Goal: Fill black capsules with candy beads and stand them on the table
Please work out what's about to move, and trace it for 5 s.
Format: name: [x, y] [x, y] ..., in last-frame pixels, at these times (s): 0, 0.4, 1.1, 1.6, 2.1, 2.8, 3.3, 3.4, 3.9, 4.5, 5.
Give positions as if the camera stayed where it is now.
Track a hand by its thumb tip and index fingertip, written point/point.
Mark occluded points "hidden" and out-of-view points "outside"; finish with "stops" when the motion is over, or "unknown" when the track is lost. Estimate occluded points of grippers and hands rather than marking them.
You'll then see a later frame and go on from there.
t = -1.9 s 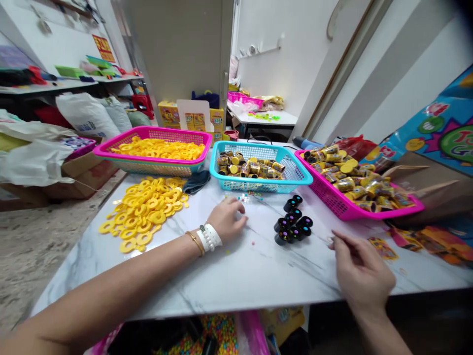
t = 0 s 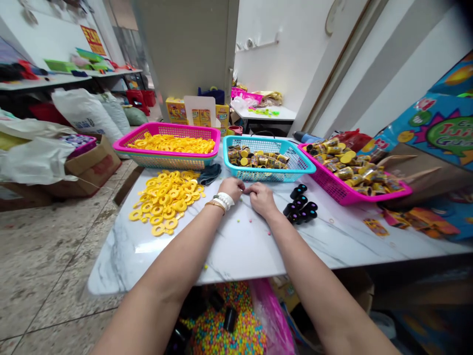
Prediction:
black capsule with blue dot: [230, 319] [230, 319] [230, 319] [230, 319] [230, 319] [230, 319] [230, 319] [230, 319] [235, 332] [235, 310] [237, 294]
left hand: [237, 189]/[243, 190] [238, 188]/[246, 188] [214, 174]/[219, 169] [223, 183]/[222, 182] [222, 217]/[223, 217] [243, 301]/[252, 293] [223, 353]/[225, 353] [226, 352]/outside [228, 348]/[228, 333] [220, 326]/[218, 312] outside
right hand: [253, 194]/[244, 193] [257, 188]/[255, 184] [250, 185]/[246, 188] [238, 195]/[236, 198] [219, 219]/[217, 231] [351, 208]/[352, 207] unknown

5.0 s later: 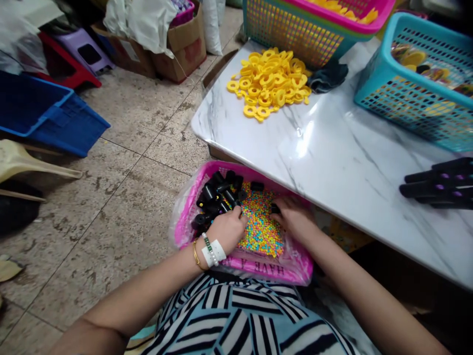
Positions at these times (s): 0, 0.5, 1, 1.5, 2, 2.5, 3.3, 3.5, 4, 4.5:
black capsule with blue dot: [275, 208] [270, 225] [343, 193] [361, 173] stops
black capsule with purple dot: hidden [245, 229] [251, 225] [256, 228] [256, 221] [268, 227] [383, 194] stops
black capsule with blue dot: hidden hidden hidden hidden hidden [243, 194] [257, 218] [260, 228] [260, 221] [249, 225]
left hand: [244, 230]/[243, 225] [245, 235]/[250, 227] [250, 230]/[259, 223] [254, 236]/[256, 224] [241, 221]/[247, 212] [239, 213]/[244, 208] [261, 227]/[258, 216] [258, 235]/[261, 225] [246, 193]/[247, 191] [243, 205]/[242, 200]
right hand: [273, 216]/[270, 205] [270, 234]/[267, 221] [340, 199]/[351, 183] [285, 232]/[279, 215] [262, 226]/[257, 224] [274, 237]/[268, 224] [338, 227]/[361, 204] [267, 232]/[262, 221] [255, 230]/[256, 213] [254, 229]/[249, 227]

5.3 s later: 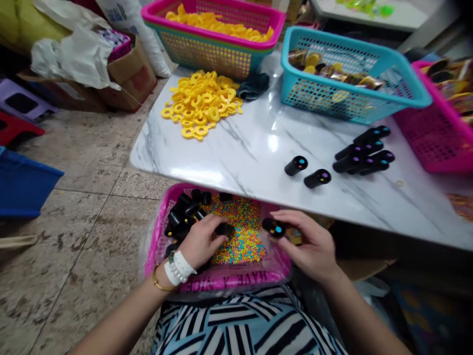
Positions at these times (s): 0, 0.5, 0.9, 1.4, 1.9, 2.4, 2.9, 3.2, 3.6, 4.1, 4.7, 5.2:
black capsule with blue dot: [273, 228] [342, 188] stops
black capsule with purple dot: [225, 230] [235, 233] [241, 233] [234, 228] [239, 222] [236, 252] [235, 239] [237, 253] [302, 228] [331, 209] [363, 187] [363, 187]
black capsule with purple dot: hidden hidden [226, 198] [226, 198] [226, 198] [226, 198] [235, 203] [235, 204] [225, 213] [225, 225] [224, 241] [231, 247]
left hand: [224, 235]/[229, 224] [238, 236]/[232, 229] [235, 233]/[234, 238] [225, 223]/[234, 236] [227, 226]/[227, 230] [226, 211]/[223, 202] [230, 208]/[231, 197] [240, 212]/[235, 197] [230, 218]/[234, 208] unknown
right hand: [279, 235]/[279, 221] [315, 222]/[329, 204] [246, 247]/[239, 224] [231, 239]/[227, 218] [241, 227]/[231, 219] [237, 261]/[230, 248] [239, 244]/[236, 245] [240, 255]/[229, 250] [304, 237]/[304, 222] unknown

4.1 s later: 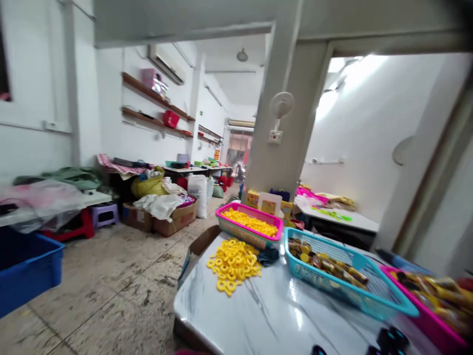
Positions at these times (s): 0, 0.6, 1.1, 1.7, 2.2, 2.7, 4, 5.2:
black capsule with blue dot: outside outside outside outside outside outside outside [325, 354]

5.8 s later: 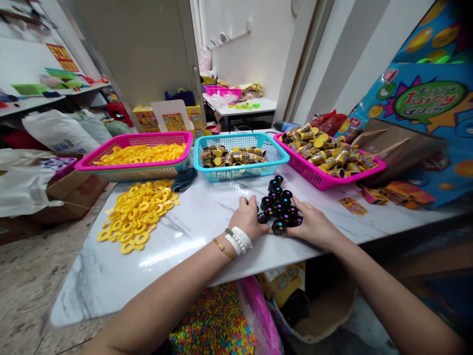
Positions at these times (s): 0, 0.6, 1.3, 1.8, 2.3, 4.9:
black capsule with blue dot: [241, 222] [250, 211] stops
black capsule with purple dot: [262, 217] [260, 219] [261, 221] [261, 224] [231, 251] [234, 299]
left hand: [272, 231]/[257, 202] [262, 229]/[264, 208] [262, 229]/[261, 215] [258, 229]/[258, 221] [235, 255]/[232, 245] outside
right hand: [281, 229]/[285, 200] [296, 234]/[309, 213] [276, 234]/[281, 237] [275, 232]/[279, 235] [273, 243]/[271, 239] [278, 236]/[277, 224]

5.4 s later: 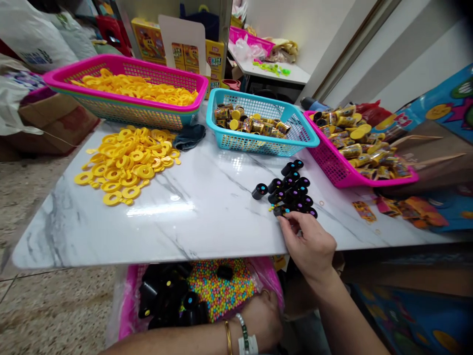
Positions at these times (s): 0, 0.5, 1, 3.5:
black capsule with blue dot: [282, 211] [253, 225] [248, 220] [248, 220]
left hand: [274, 326]/[265, 327] [273, 319]/[269, 315] [275, 322]/[266, 323] unknown
right hand: [283, 219]/[286, 219] [259, 236]/[256, 234] [289, 219]/[287, 207] [270, 290]/[266, 292]

